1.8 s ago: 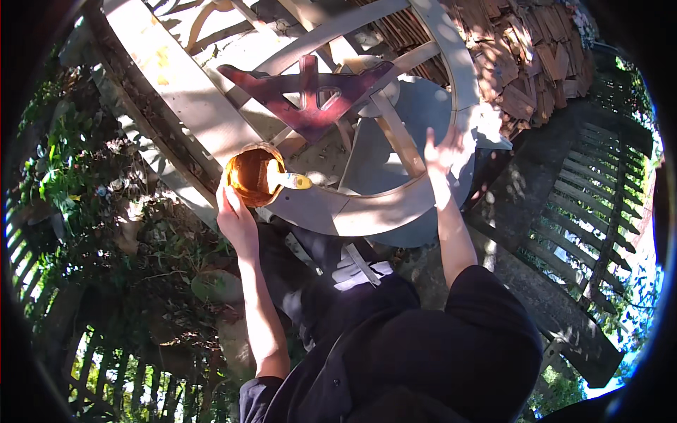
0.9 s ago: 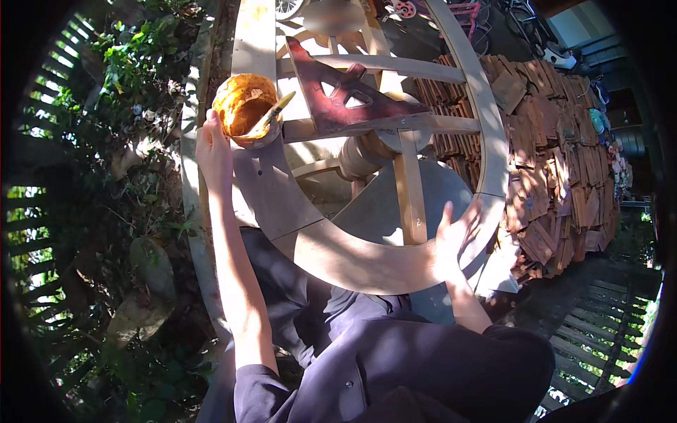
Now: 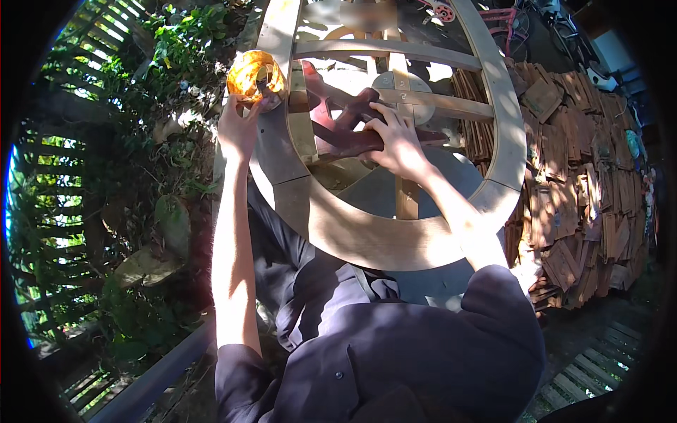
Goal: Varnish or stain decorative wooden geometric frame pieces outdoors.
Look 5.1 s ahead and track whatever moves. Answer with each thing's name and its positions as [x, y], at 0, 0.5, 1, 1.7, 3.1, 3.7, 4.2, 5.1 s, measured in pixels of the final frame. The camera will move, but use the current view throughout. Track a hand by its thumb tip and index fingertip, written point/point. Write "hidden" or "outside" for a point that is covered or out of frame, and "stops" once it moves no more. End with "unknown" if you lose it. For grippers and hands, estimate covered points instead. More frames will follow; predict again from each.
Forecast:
stained plastic varnish tub: [256, 80] [243, 96] [282, 179] [281, 175] [277, 169] stops
yellow-handled paintbrush: [264, 81] [254, 99] [297, 201] [325, 155] [447, 124] [385, 99] [407, 111] [334, 117]
red-brown triangular wooden bracket: [349, 118] [343, 139] stops
left hand: [263, 100]/[246, 103] [253, 119]/[238, 119] [292, 221]/[274, 209] [274, 202]/[256, 185] [262, 195]/[258, 185] [265, 196]/[259, 186] [262, 196]/[261, 187] [258, 194]/[259, 186]
right hand: [367, 155]/[369, 129] [362, 181]/[364, 148] [287, 210]/[297, 191] [331, 151]/[331, 141] [453, 117]/[451, 115] [392, 88]/[391, 90] [417, 106]/[415, 106] [332, 116]/[338, 115]

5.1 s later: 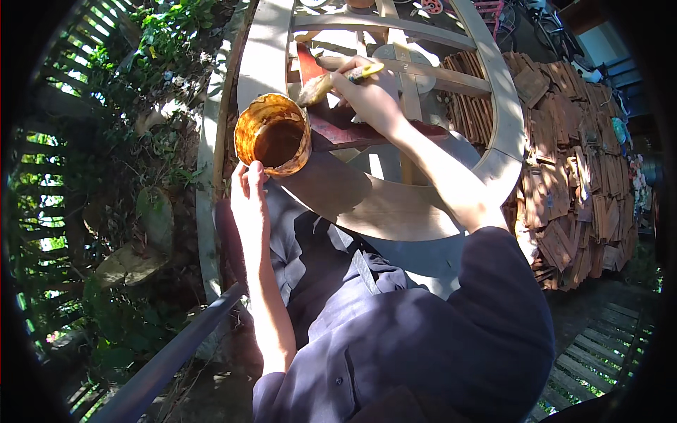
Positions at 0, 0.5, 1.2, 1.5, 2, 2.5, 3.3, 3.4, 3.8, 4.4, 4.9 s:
stained plastic varnish tub: [273, 135] [269, 137] [270, 138] [270, 137] [249, 88] stops
yellow-handled paintbrush: [336, 80] [458, 130] [455, 133] [484, 130] [494, 132] [406, 77] [355, 68] [363, 67] [417, 86] [417, 109] [478, 101]
left hand: [253, 163]/[251, 159] [248, 165]/[248, 161] [259, 170]/[230, 154] [281, 175]/[253, 158] [259, 119]/[225, 98] [289, 157]/[244, 145] [285, 155]/[249, 148] [284, 155]/[249, 148] [289, 155]/[252, 149] stops
right hand: [335, 78]/[341, 80] [465, 120]/[464, 125] [462, 126]/[459, 126] [495, 126]/[490, 126] [499, 128]/[498, 126] [405, 73]/[404, 71] [353, 58]/[357, 63] [356, 58]/[360, 63] [417, 72]/[419, 76] [423, 98]/[424, 100] [462, 91]/[465, 84]

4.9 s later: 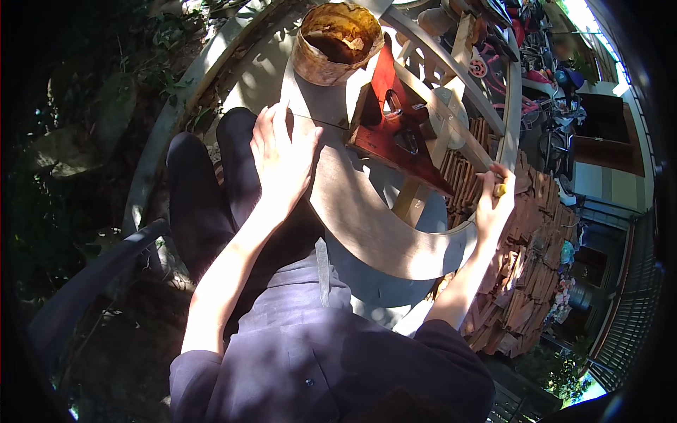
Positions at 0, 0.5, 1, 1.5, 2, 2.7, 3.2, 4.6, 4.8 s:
yellow-handled paintbrush: [495, 188] [407, 161] [523, 134] [472, 160] [505, 144] [462, 117] [479, 108] [474, 197] [458, 151]
red-brown triangular wooden bracket: [400, 123] [398, 115] [467, 113] [433, 132] [427, 135] stops
right hand: [489, 173]/[494, 169] [383, 157]/[381, 127] [498, 118]/[498, 115] [461, 139]/[461, 139] [521, 124]/[509, 135] [484, 110]/[478, 119] [494, 99]/[492, 112] [488, 189]/[486, 199] [467, 153]/[469, 160]

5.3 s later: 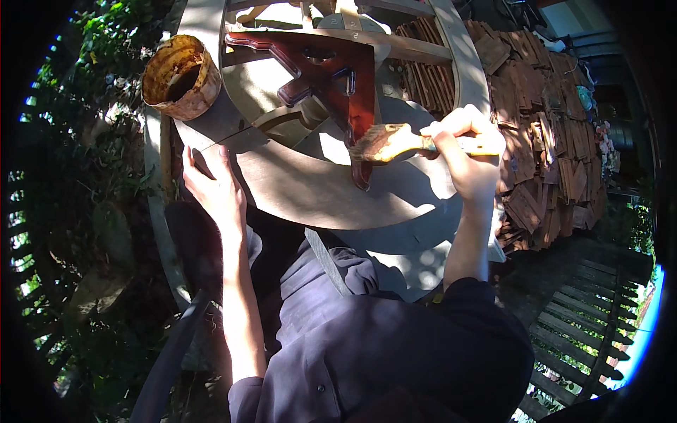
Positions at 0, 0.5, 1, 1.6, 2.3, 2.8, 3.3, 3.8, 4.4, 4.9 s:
yellow-handled paintbrush: [417, 143] [369, 87] [445, 149] [398, 64] [352, 32] [338, 22] outside outside [233, 8] [234, 14]
right hand: [432, 128]/[438, 138] [381, 77]/[393, 86] [452, 136]/[459, 140] [404, 41]/[413, 50] [358, 11]/[365, 14] outside/[357, 4] outside outside outside outside

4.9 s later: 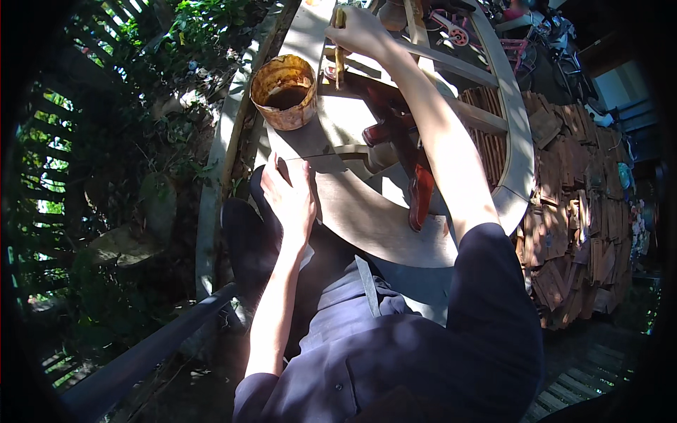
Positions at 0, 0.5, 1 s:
yellow-handled paintbrush: [340, 51] [320, 49] [362, 71]
right hand: [320, 24]/[336, 25] [311, 29]/[319, 28] [352, 53]/[364, 50]

